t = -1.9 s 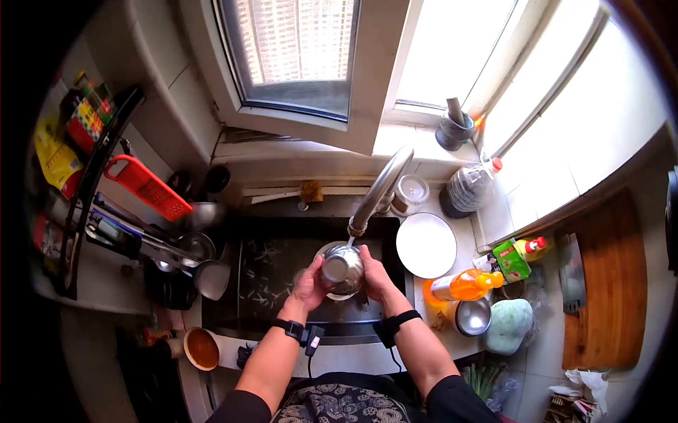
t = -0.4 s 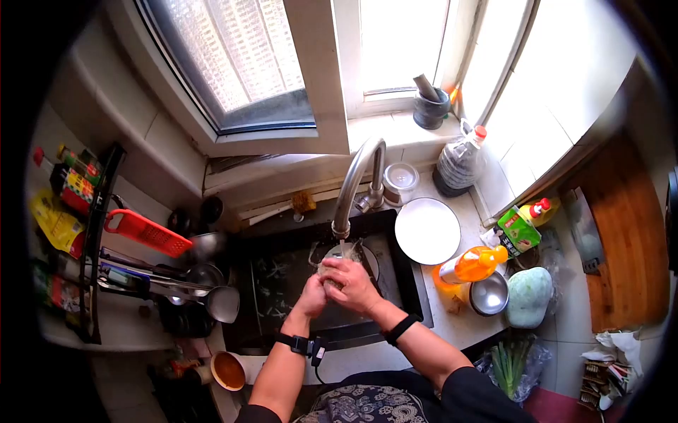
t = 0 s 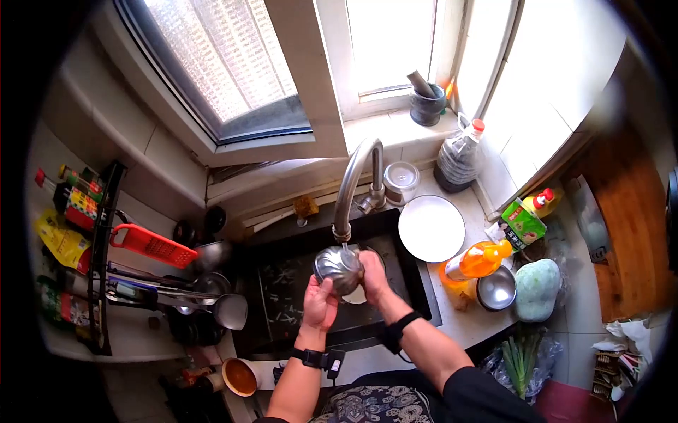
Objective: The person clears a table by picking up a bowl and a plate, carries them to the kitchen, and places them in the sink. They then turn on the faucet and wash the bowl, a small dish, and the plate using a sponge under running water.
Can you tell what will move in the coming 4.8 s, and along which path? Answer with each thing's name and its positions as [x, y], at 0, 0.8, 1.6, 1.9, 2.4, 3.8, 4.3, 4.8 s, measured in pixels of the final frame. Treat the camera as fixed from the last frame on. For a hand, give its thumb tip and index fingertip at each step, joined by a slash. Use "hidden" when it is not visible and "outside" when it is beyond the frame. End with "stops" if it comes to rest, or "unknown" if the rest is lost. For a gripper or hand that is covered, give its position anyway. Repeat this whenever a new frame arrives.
small stainless steel bowl: [338, 270] [347, 266] [348, 261] [346, 267] [348, 272] [339, 279] [343, 275] [339, 290]
worn beige dish sponge: [357, 260] hidden [377, 251] [347, 284] hidden hidden [337, 285] hidden
left hand: [331, 277]/[332, 267] [344, 271]/[346, 260] [326, 272]/[342, 270] [329, 261]/[351, 267] [326, 270]/[340, 265] [328, 280]/[332, 269] [330, 275]/[327, 262] [330, 286]/[334, 278]
right hand: [357, 256]/[354, 255] [335, 281]/[338, 268] [366, 250]/[357, 243] [347, 291]/[342, 278] [337, 295]/[338, 285] [354, 298]/[344, 290] [341, 302]/[332, 290] [344, 307]/[336, 288]

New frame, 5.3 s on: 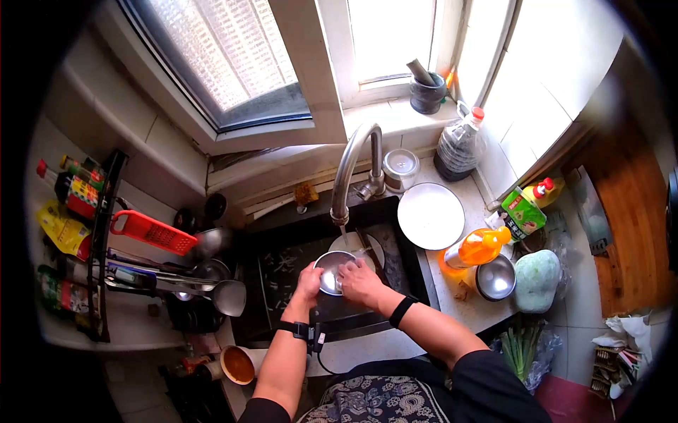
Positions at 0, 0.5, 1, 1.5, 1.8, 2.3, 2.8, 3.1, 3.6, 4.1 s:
small stainless steel bowl: [336, 273] [349, 264] [352, 257] [350, 242] [334, 239] [346, 249] [348, 263] [341, 249] [352, 258] [346, 251]
worn beige dish sponge: hidden hidden hidden [373, 229] [360, 232] [354, 251] [346, 272] [395, 254] [417, 270] [423, 278]
left hand: [322, 270]/[328, 263] [327, 250]/[348, 252] [323, 244]/[342, 243] [319, 236]/[340, 230] [313, 243]/[328, 234] [318, 251]/[333, 245] [334, 247]/[353, 256] [330, 254]/[332, 239] [336, 257]/[336, 243] [344, 257]/[356, 255]
right hand: [344, 290]/[341, 278] [355, 242]/[343, 248] [375, 230]/[348, 238] [378, 226]/[376, 225] [367, 223]/[371, 215] [370, 229]/[361, 231] [346, 280]/[343, 267] [381, 260]/[388, 247] [405, 276]/[412, 266] [412, 282]/[418, 273]

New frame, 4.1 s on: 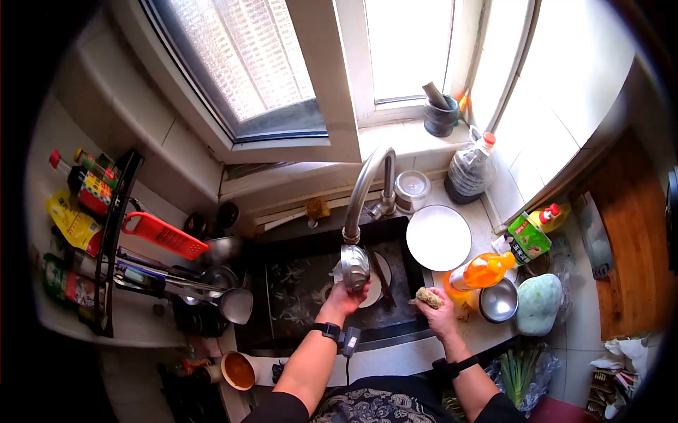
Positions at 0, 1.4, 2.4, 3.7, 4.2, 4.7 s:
small stainless steel bowl: [354, 268] [352, 270] [264, 356] outside outside outside
worn beige dish sponge: [428, 298] [427, 302] [403, 314] [385, 310] [407, 314] [409, 315]
left hand: [352, 274]/[364, 272] [344, 282]/[338, 267] [269, 344]/[276, 336] outside [240, 380]/[246, 378] [246, 383]/[247, 375]
right hand: [416, 302]/[423, 293] [417, 307]/[422, 298] [398, 314]/[397, 305] [380, 309]/[383, 298] [405, 311]/[405, 303] [405, 312]/[409, 302]

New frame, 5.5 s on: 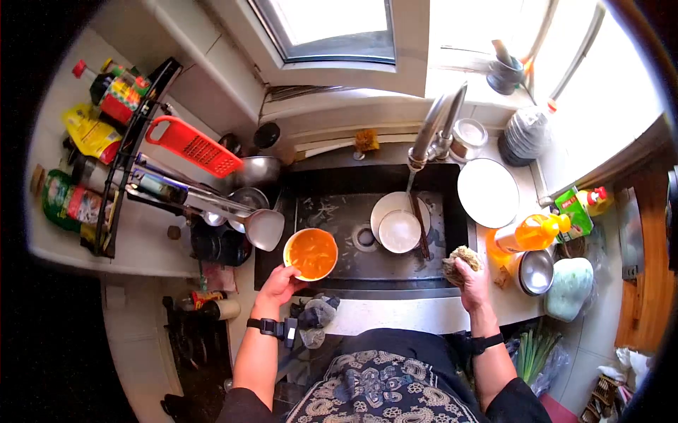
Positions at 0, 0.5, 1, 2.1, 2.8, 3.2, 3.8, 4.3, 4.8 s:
white ceramic soup bowl: [311, 254] [333, 246] [330, 242] [378, 221] [397, 203] [396, 205] [388, 213] [386, 208] [383, 221]
worn beige dish sponge: [461, 263] [463, 264] [465, 264] [436, 223] [385, 234] [385, 228] [386, 222] [389, 223] [392, 224]
left hand: [299, 272]/[302, 260] [319, 259]/[322, 252] [322, 247]/[312, 243] [364, 217]/[367, 207] [381, 195]/[380, 186] [377, 199]/[379, 193] [377, 212]/[375, 200] [368, 204]/[367, 191] [370, 211]/[375, 202]
right hand: [458, 260]/[461, 252] [459, 261]/[462, 253] [461, 262]/[464, 253] [436, 227]/[434, 213] [387, 232]/[381, 213] [389, 234]/[379, 220] [395, 238]/[383, 232] [377, 240]/[370, 224] [398, 242]/[387, 233]

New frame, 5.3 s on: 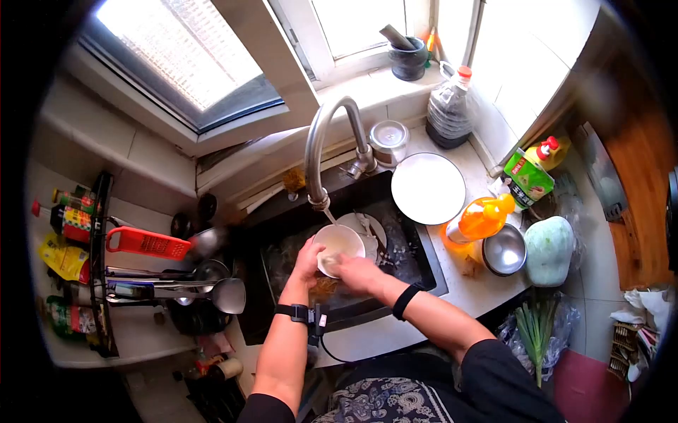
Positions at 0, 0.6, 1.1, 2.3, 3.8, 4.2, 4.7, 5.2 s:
white ceramic soup bowl: [338, 250] [334, 247] [326, 252] [321, 231] [337, 245] [335, 240] [340, 243] [344, 242]
worn beige dish sponge: [331, 261] [324, 274] [349, 249] [329, 221] hidden [369, 224] [342, 275] [331, 263]
left hand: [322, 247]/[325, 234] [316, 250]/[317, 237] [299, 236]/[327, 235] [319, 233]/[321, 222] [325, 257]/[331, 246] [309, 253]/[325, 241] [316, 235]/[339, 232] [317, 243]/[337, 236]
right hand: [344, 283]/[336, 273] [321, 285]/[321, 265] [332, 261]/[330, 259] [325, 237]/[327, 228] [340, 216]/[337, 215] [358, 224]/[349, 219] [349, 277]/[333, 268] [331, 270]/[333, 257]

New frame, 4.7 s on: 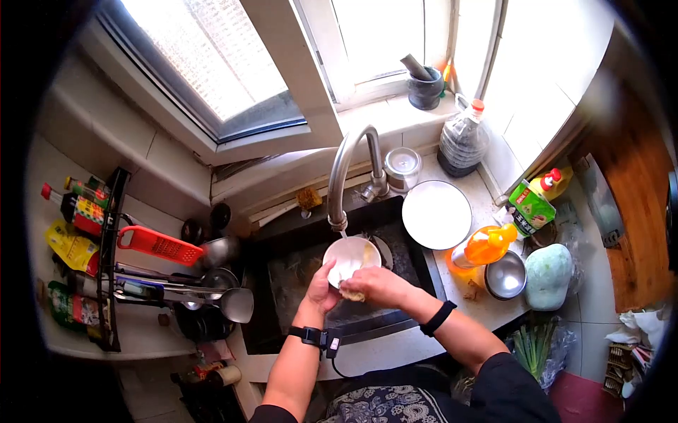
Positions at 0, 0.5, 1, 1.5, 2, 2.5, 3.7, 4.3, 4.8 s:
white ceramic soup bowl: [352, 262] [355, 262] [349, 258] [350, 261] [352, 262] [348, 257] [345, 249] [343, 258] [352, 255]
worn beige dish sponge: [352, 293] [341, 281] [348, 286] [344, 286] [403, 246] [363, 209] [368, 205] [369, 211] [382, 220]
left hand: [329, 253]/[351, 252] [330, 261]/[348, 256] [335, 262]/[337, 252] [335, 263]/[338, 258] [340, 267]/[345, 259] [345, 269]/[358, 263] [343, 270]/[357, 261] [340, 273]/[344, 263] [348, 270]/[363, 261]
right hand: [358, 295]/[344, 286] [341, 287]/[343, 275] [356, 290]/[351, 282] [354, 290]/[346, 285] [401, 251]/[402, 242] [366, 215]/[361, 198] [367, 206]/[373, 177] [370, 216]/[371, 196] [381, 223]/[380, 208]

